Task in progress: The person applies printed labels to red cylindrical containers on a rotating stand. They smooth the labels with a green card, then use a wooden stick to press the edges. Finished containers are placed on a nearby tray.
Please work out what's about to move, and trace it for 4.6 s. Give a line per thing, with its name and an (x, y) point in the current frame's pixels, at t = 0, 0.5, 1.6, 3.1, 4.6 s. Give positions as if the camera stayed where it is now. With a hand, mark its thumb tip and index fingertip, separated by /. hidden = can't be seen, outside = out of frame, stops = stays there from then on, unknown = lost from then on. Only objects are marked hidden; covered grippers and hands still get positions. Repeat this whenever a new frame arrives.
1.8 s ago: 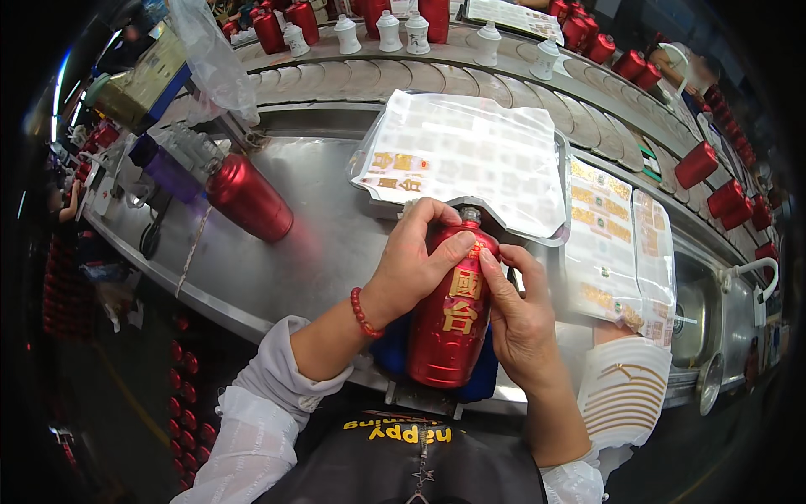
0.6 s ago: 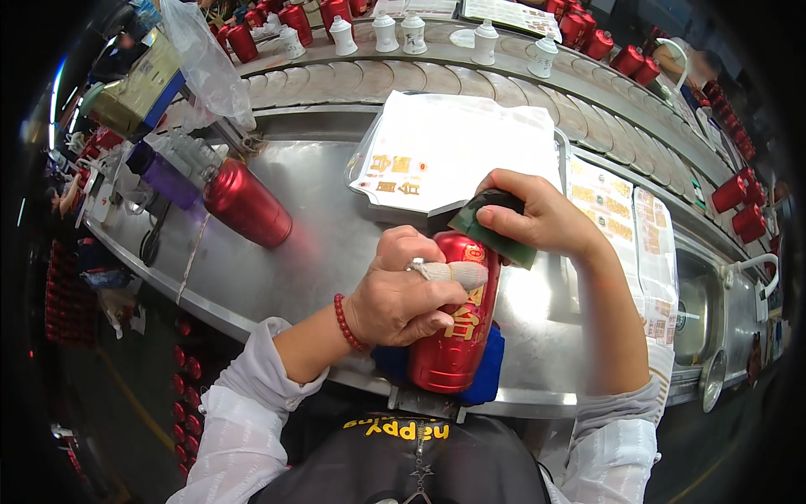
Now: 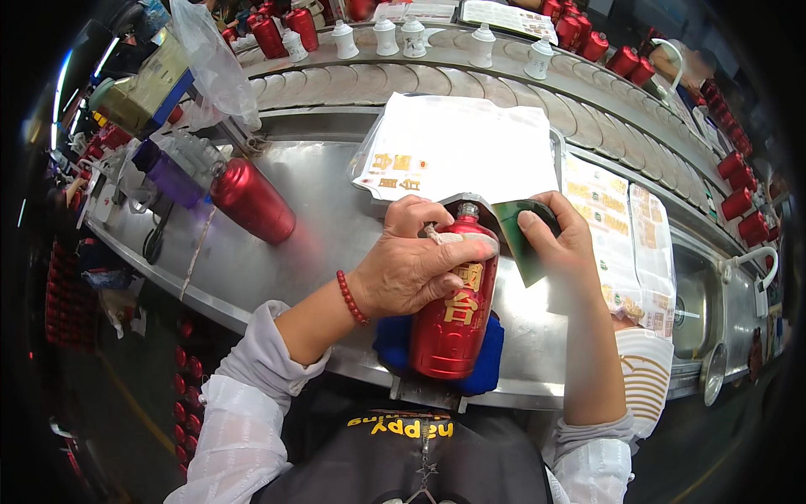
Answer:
green smoothing card: (524, 237) (517, 295) (516, 269) hidden hidden
left hand: (463, 281)/(483, 253) (470, 229)/(459, 216) (455, 228)/(459, 207) (454, 362)/(417, 280) (437, 381)/(449, 351)
right hand: (520, 213)/(521, 215) (515, 288)/(520, 278) (516, 258)/(521, 244) (452, 293)/(445, 278) (613, 188)/(625, 186)

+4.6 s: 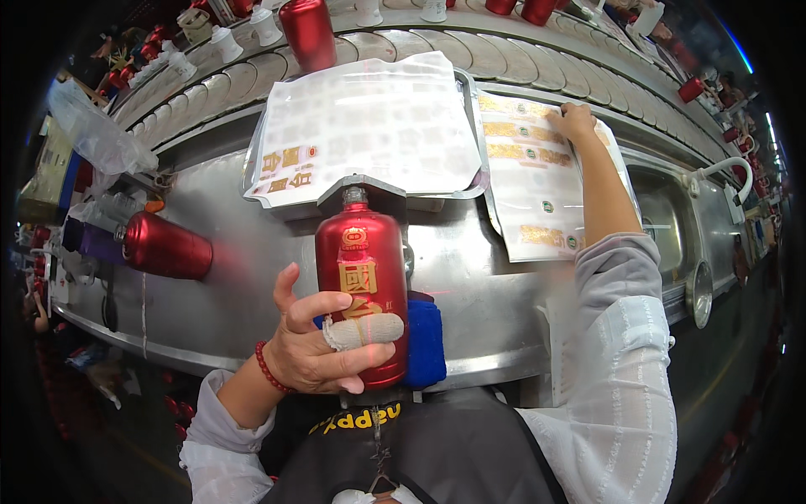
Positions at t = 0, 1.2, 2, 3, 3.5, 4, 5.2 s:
gold dragon band label: (524, 110) (579, 132) (392, 339) (394, 324) (393, 322) stops
left hand: (371, 392)/(382, 351) (374, 352)/(388, 303) (330, 355)/(328, 360) (341, 335)/(335, 341) (341, 336)/(332, 340) (341, 335)/(330, 330) (370, 335)/(321, 257)
right hand: (548, 116)/(561, 111) (600, 117)/(603, 115) (458, 338)/(480, 334) (450, 317)/(461, 324) (445, 313)/(455, 319) (454, 301)/(453, 287) (402, 334)/(415, 265)

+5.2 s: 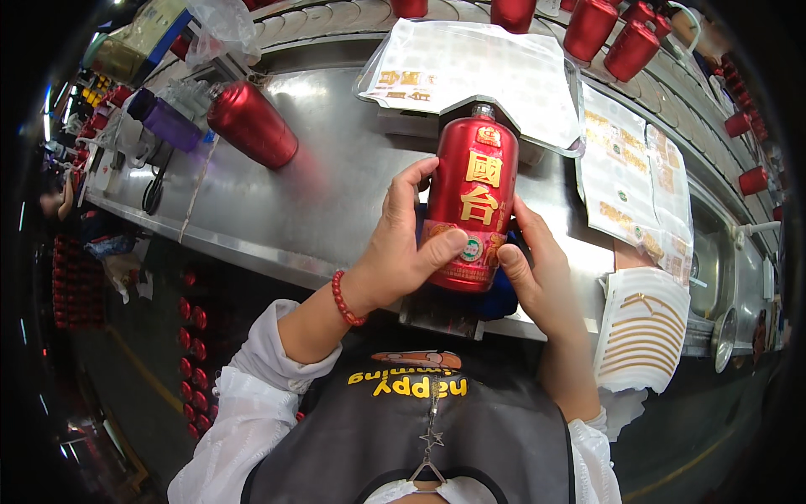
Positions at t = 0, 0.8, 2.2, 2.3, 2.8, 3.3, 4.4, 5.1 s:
green smoothing card: hidden hidden hidden hidden hidden (474, 236) (505, 255) (500, 257)
gold dragon band label: (470, 247) (467, 246) (476, 245) (465, 244) (458, 242) (441, 238) (446, 238) (467, 242)
left hand: (465, 241)/(429, 164) (432, 285)/(423, 181) (462, 279)/(443, 204) (458, 282)/(429, 204) (463, 287)/(423, 199) (465, 287)/(430, 197) (453, 280)/(428, 194) (459, 280)/(425, 185)
right hand: (491, 252)/(513, 198) (482, 279)/(512, 197) (484, 292)/(490, 251) (483, 293)/(491, 251) (486, 293)/(500, 249) (493, 229)/(505, 199) (510, 243)/(518, 224) (486, 287)/(483, 261)

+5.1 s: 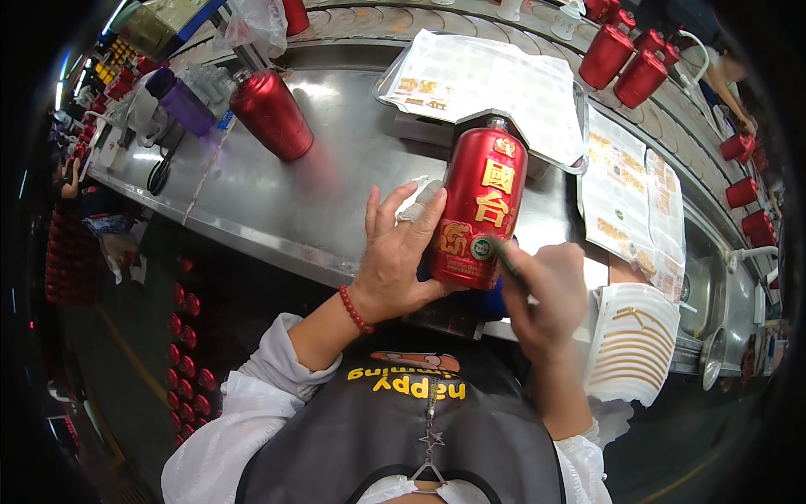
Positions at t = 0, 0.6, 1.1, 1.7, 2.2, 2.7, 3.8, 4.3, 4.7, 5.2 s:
red bottle with gold characters: (480, 203) (482, 204) (487, 196) (485, 205) (483, 198) (480, 206) (464, 196) stops
green smoothing card: (504, 258) (510, 270) (471, 251) (513, 268) (517, 271) (515, 271) (510, 209) stops
gold dragon band label: (472, 244) (468, 242) (473, 245) (479, 248) (477, 249) (476, 251) (450, 230) (447, 228) stops
left hand: (461, 281)/(438, 187) (462, 281)/(442, 185) (475, 279)/(450, 188) (465, 285)/(455, 203) (470, 305)/(507, 273) (478, 248)/(508, 215) (405, 291)/(410, 250) stops
right hand: (488, 287)/(489, 260) (525, 250)/(529, 236) (476, 230)/(480, 198) (528, 249)/(531, 235) (531, 251)/(533, 240) (527, 254)/(529, 244) (635, 316)/(634, 297) (644, 321)/(643, 310) (637, 317)/(635, 299) (634, 295)/(638, 284)

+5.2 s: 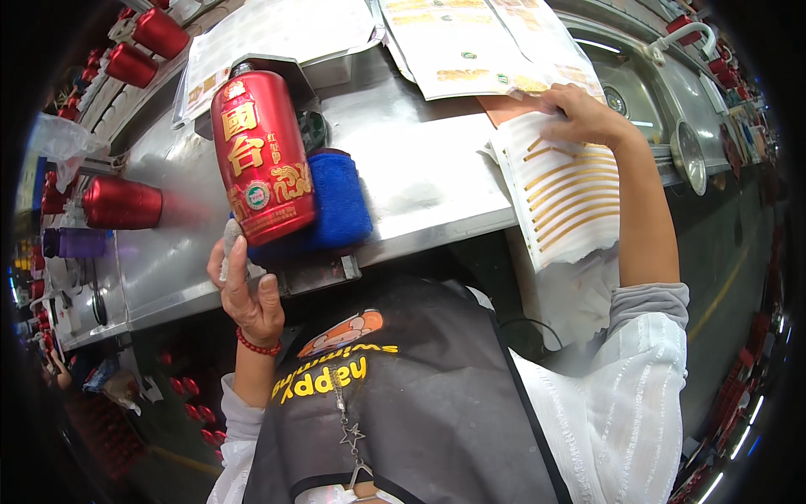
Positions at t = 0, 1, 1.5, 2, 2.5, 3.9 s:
red bottle with gold characters: (262, 155) (260, 154) (277, 144) stops
gold dragon band label: (261, 193) (269, 192) (278, 188) stops
thin gold strip: hidden hidden (295, 227) (297, 227) (299, 225) (310, 219)
left hand: (269, 274)/(239, 238) (292, 260)/(246, 192) (274, 236)/(265, 239) (273, 233)/(267, 237) (276, 232)/(264, 236) (255, 247)/(248, 219)
right hand: (549, 129)/(547, 115) (452, 176)/(454, 173) (320, 227)/(325, 219) (320, 225)/(331, 215) (322, 221)/(336, 213) (324, 220)/(344, 211)

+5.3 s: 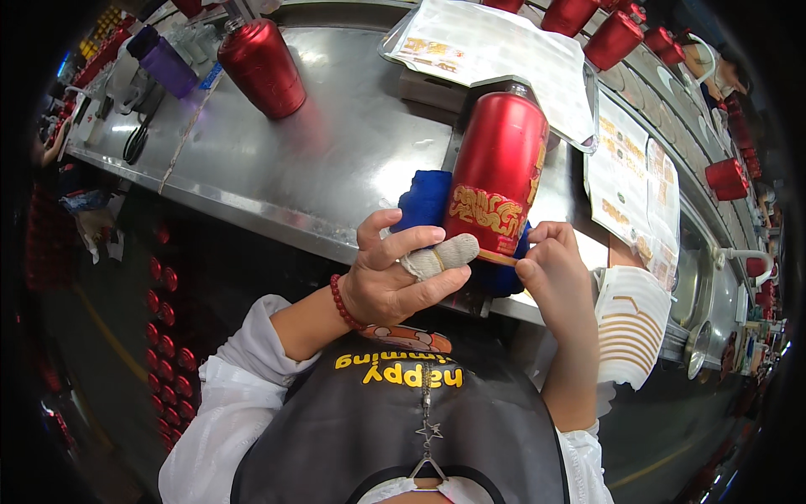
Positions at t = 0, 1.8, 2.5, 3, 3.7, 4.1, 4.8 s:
gold dragon band label: (487, 210) (484, 213) (478, 211) (491, 211) (511, 214) (474, 206) hidden
left hand: (447, 276)/(461, 277) (461, 275)/(474, 282) (447, 270)/(466, 281) (452, 249)/(470, 239) (474, 258)/(505, 252) (437, 264)/(456, 265) (464, 253)/(488, 223)
right hand: (514, 267)/(527, 270) (535, 272)/(543, 279) (537, 270)/(546, 280) (532, 264)/(536, 274) (524, 269)/(533, 275) (523, 266)/(532, 273) (514, 269)/(525, 272)

